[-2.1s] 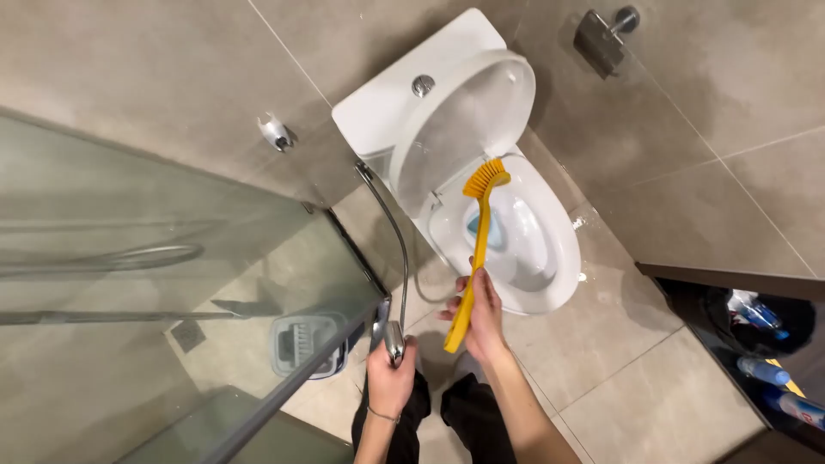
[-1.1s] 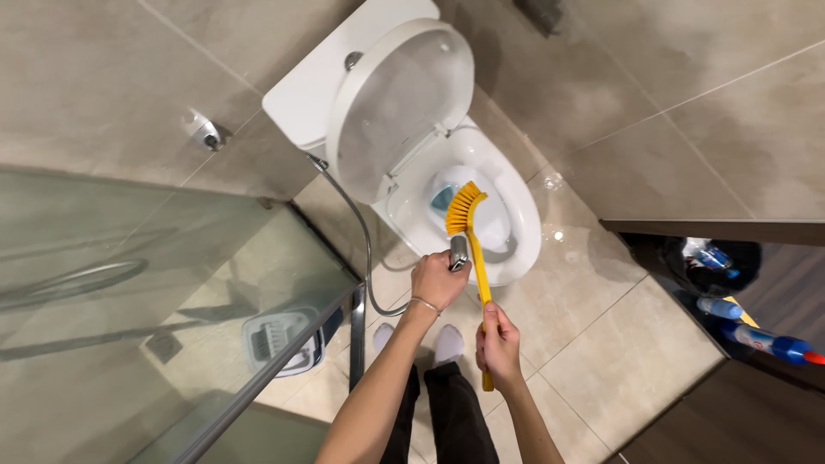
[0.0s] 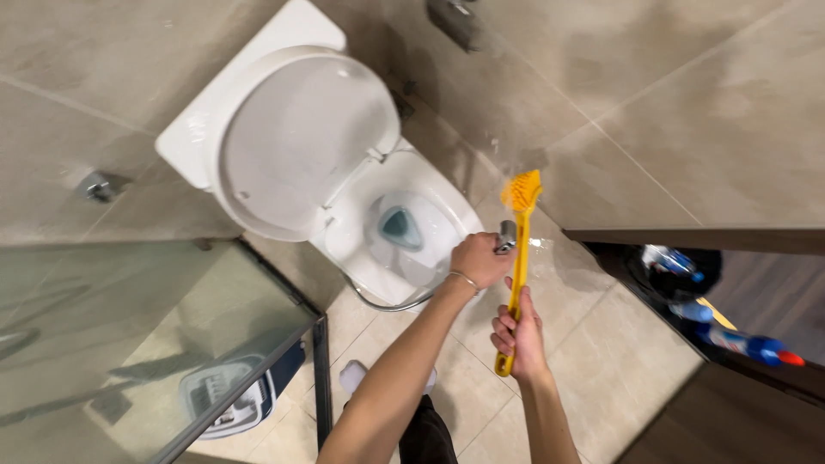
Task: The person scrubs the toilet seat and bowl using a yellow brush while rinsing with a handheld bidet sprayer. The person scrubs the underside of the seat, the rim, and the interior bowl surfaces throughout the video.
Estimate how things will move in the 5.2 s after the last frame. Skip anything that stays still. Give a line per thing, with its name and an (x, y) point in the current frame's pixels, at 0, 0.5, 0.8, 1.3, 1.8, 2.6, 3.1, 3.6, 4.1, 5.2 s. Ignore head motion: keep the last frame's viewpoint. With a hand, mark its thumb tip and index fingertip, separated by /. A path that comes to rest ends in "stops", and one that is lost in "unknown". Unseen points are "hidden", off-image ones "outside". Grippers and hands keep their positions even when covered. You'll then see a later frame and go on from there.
yellow toilet brush: (521, 264) (485, 260) (430, 263) (361, 253) (372, 207) (335, 230) (316, 263) (306, 230) (299, 270) (288, 249)
chrome handheld bidet sprayer: (505, 238) (459, 234) (408, 235) (330, 259) (324, 267) (291, 310) (283, 316) (263, 323) stops
left hand: (517, 251)/(500, 263) (468, 246)/(452, 262) (420, 248)/(404, 265) (343, 269)/(341, 281) (336, 273)/(334, 285) (308, 307)/(296, 325) (299, 318)/(289, 333) (282, 321)/(268, 341) stops
right hand: (525, 287)/(504, 280) (484, 288)/(473, 280) (420, 299)/(416, 309) (358, 285)/(373, 269) (365, 231)/(379, 215) (329, 257)/(342, 232) (312, 293)/(326, 267) (306, 266)/(324, 238) (298, 302)/(313, 275) (303, 293)/(311, 263)

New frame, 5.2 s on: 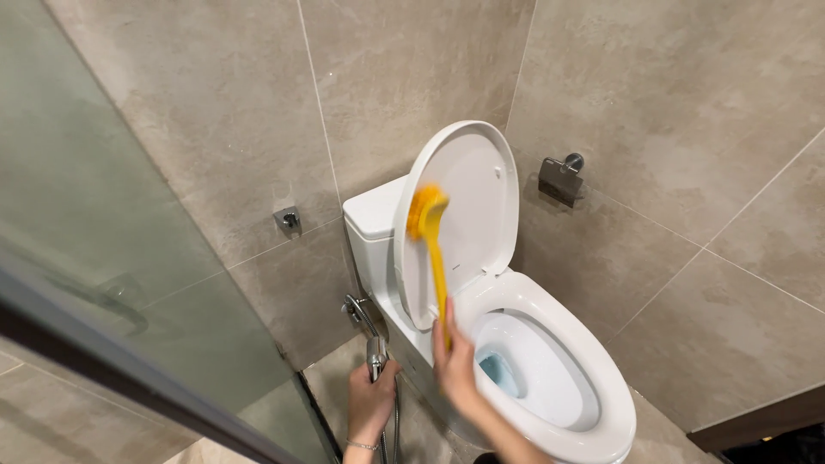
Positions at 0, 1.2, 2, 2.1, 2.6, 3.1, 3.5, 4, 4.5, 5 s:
yellow toilet brush: (438, 271) (466, 266) (513, 234) (517, 226) (536, 235) (552, 282) (538, 276) (508, 294) (495, 313) (490, 304)
chrome handheld bidet sprayer: (375, 360) (384, 356) (380, 359) (380, 359) (387, 365) (405, 361) (411, 356) (410, 349) stops
left hand: (396, 367)/(379, 387) (402, 365)/(382, 381) (401, 368)/(376, 385) (399, 369)/(377, 386) (404, 374)/(385, 393) (422, 371)/(407, 391) (429, 363)/(413, 384) (424, 360)/(417, 376) (419, 359)/(410, 374) (418, 360)/(409, 374)
right hand: (438, 326)/(452, 298) (454, 301)/(472, 282) (515, 288)/(523, 262) (522, 279)/(527, 253) (559, 285)/(554, 258) (605, 314)/(563, 286) (566, 306)/(554, 284) (516, 318)/(518, 307) (507, 345)/(515, 347) (511, 322)/(515, 320)

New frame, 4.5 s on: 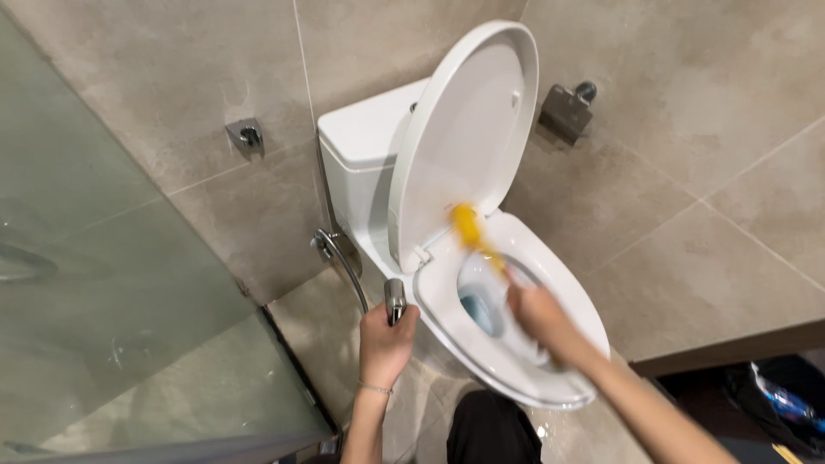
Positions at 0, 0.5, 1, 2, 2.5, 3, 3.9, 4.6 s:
yellow toilet brush: (494, 260) (492, 252) (513, 216) (459, 314) (432, 333) (441, 332) (426, 271) (475, 165)
chrome handheld bidet sprayer: (394, 302) (394, 301) (400, 303) (379, 295) (364, 303) (366, 301) (355, 304) (367, 302)
left hand: (412, 311)/(402, 329) (411, 312)/(401, 329) (418, 313)/(407, 333) (397, 302)/(380, 324) (382, 307)/(363, 329) (384, 309)/(367, 330) (375, 312)/(360, 334) (386, 311)/(366, 330)
right hand: (506, 297)/(510, 297) (516, 274)/(517, 271) (552, 230)/(533, 220) (467, 333)/(467, 310) (433, 371)/(441, 340) (445, 366)/(449, 335) (419, 321)/(437, 290) (468, 217)/(486, 185)

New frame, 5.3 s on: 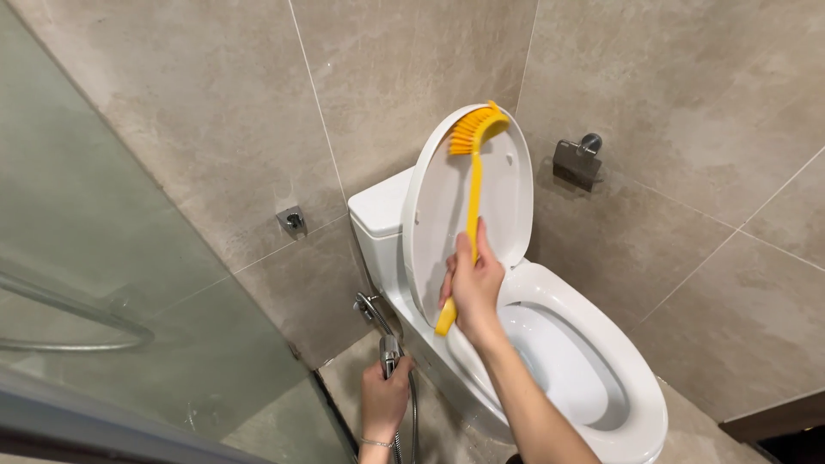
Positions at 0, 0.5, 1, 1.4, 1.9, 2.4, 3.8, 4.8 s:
yellow toilet brush: (474, 206) (510, 268) (512, 316) (521, 303) (527, 326) (532, 332) (526, 389) (592, 444)
chrome handheld bidet sprayer: (389, 357) (394, 356) (401, 352) (404, 353) (406, 352) (413, 351) (485, 431) (482, 398)
left hand: (408, 364)/(395, 385) (411, 365)/(396, 387) (420, 362)/(402, 381) (421, 363)/(417, 382) (424, 363)/(420, 382) (430, 362)/(425, 380) (501, 444)/(482, 457) (491, 407)/(482, 419)
right hand: (463, 236)/(485, 218) (504, 288)/(519, 271) (514, 339)/(516, 315) (530, 336)/(529, 313) (548, 370)/(544, 370) (552, 371)/(552, 365) (553, 446)/(549, 405) outside

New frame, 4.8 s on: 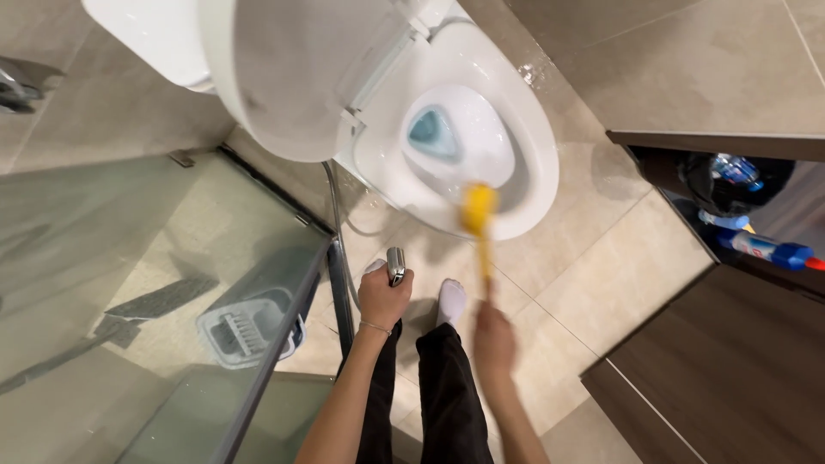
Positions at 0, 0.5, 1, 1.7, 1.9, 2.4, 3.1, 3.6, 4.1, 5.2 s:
yellow toilet brush: (485, 262) (449, 242) (400, 204) (405, 220) (380, 255) (385, 258) (405, 216) (444, 140) (492, 139) (542, 162)
chrome handheld bidet sprayer: (396, 267) (410, 265) (377, 253) (365, 251) (347, 271) (350, 268) (366, 259) (366, 263) (361, 265) (375, 278)
left hand: (403, 273)/(396, 291) (420, 273)/(412, 289) (388, 259)/(382, 277) (377, 254)/(364, 275) (362, 273)/(349, 297) (362, 273)/(351, 292) (376, 266)/(369, 282) (378, 270)/(371, 290) (375, 271)/(368, 292) (389, 280)/(378, 304)
right hand: (481, 312)/(482, 301) (458, 290)/(461, 260) (414, 250)/(416, 220) (412, 259)/(420, 228) (396, 296)/(396, 267) (398, 297)/(398, 269) (413, 263)/(419, 235) (453, 196)/(458, 174) (488, 195)/(493, 175) (574, 181)/(546, 170)

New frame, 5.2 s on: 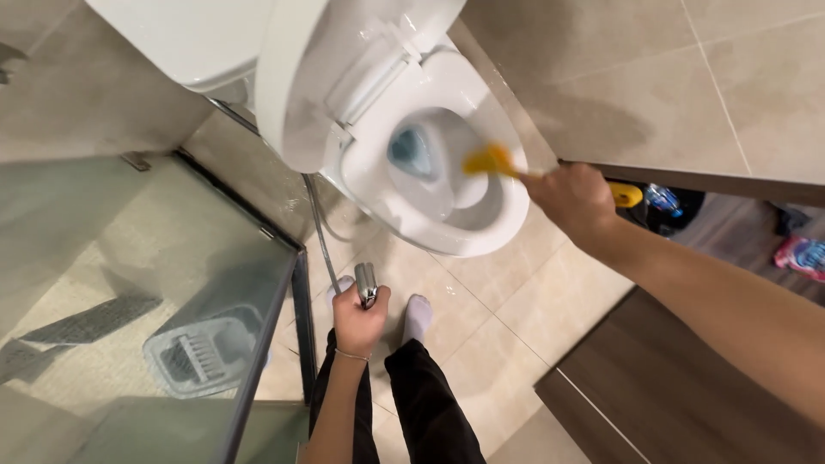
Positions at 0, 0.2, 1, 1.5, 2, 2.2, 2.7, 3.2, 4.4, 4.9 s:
yellow toilet brush: (528, 178) (545, 154) (564, 173) (540, 166) (440, 143) (473, 154) (549, 224) (542, 272) (526, 274) (552, 255)
chrome handheld bidet sprayer: (366, 286) (365, 288) (373, 280) (385, 280) (385, 279) (379, 279) (376, 279) (386, 290) (418, 318) (417, 319)
left hand: (379, 289)/(370, 312) (379, 292)/(369, 315) (384, 284)/(375, 309) (399, 283)/(388, 309) (398, 282)/(391, 306) (394, 281)/(385, 307) (392, 284)/(380, 307) (402, 293)/(393, 318) (424, 326)/(419, 347) (426, 324)/(417, 346)
right hand: (558, 196)/(531, 185) (590, 174)/(555, 158) (590, 205)/(578, 186) (555, 205)/(552, 183) (441, 190)/(446, 170) (466, 203)/(465, 192) (542, 264)/(550, 244) (558, 314)/(555, 290) (526, 319)/(526, 293) (560, 299)/(556, 269)

